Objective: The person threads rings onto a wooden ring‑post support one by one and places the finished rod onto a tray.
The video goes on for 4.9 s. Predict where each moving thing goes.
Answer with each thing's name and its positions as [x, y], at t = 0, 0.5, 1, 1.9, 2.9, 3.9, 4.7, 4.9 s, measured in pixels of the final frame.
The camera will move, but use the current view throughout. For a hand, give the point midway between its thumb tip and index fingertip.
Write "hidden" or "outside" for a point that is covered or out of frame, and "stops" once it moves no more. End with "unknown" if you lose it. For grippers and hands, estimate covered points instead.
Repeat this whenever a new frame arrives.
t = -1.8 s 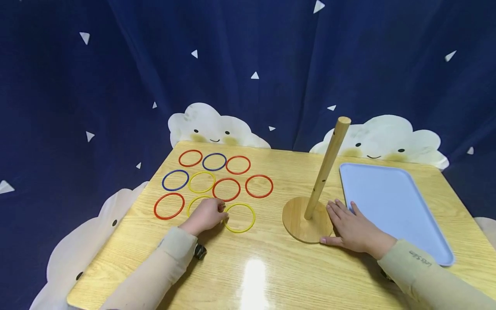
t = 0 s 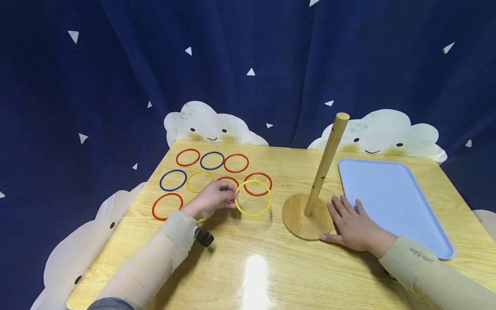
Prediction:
yellow plastic ring: [253, 198] [285, 149] [321, 108] [310, 182] [304, 217] stops
left hand: [240, 194] [264, 150] [293, 112] [296, 178] [289, 206] [194, 192] [191, 205] [191, 207]

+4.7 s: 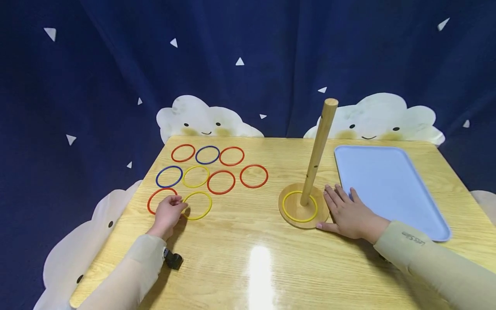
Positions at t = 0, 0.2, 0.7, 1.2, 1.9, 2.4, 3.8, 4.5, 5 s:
yellow plastic ring: [197, 206] [197, 206] [198, 206] [199, 210] [216, 202] [231, 146] [319, 100] [301, 183] [300, 205]
left hand: [187, 202] [188, 204] [187, 207] [189, 209] [204, 203] [221, 153] [296, 106] [291, 179] [289, 196]

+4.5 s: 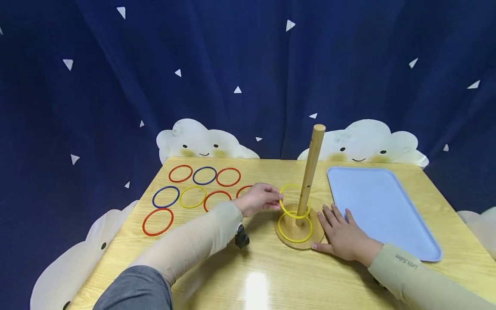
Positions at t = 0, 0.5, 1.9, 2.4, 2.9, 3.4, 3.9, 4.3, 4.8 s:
yellow plastic ring: [295, 201] [295, 223] stops
red plastic ring: [158, 221] [158, 221] [158, 221] [158, 221] [159, 220] [157, 222] [159, 220] [176, 202] [230, 157]
left hand: [285, 197] [284, 213] [142, 198] [143, 210] [146, 215] [146, 222] [151, 223] [165, 203] [214, 155]

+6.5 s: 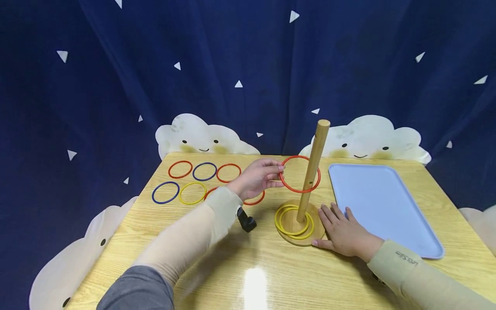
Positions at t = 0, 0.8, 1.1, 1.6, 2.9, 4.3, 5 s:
red plastic ring: [300, 174] [292, 216] stops
red plastic ring: [251, 193] [251, 193] [251, 193] [251, 193] [258, 206] [294, 110] [320, 125]
left hand: [285, 169] [281, 210] [278, 208] [246, 181] [249, 199] [272, 112] [296, 123]

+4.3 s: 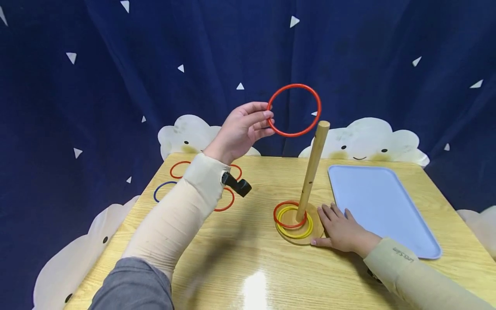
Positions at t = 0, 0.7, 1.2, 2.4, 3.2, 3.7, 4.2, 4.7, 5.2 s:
red plastic ring: [294, 110] [318, 125] [309, 159] [291, 211] stops
red plastic ring: [220, 198] [220, 198] [220, 198] [220, 198] [220, 198] [226, 196] [231, 196] [233, 198] [238, 204]
left hand: [272, 112] [295, 123] [292, 154] [256, 196] [206, 202] [217, 190] [220, 190] [222, 192] [228, 198]

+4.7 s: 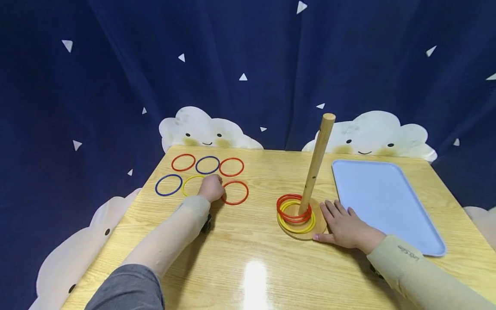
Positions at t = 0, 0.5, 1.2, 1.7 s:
red plastic ring: [235, 193] [240, 199] [263, 136] [285, 96]
left hand: [223, 187] [230, 193] [249, 133] [267, 94]

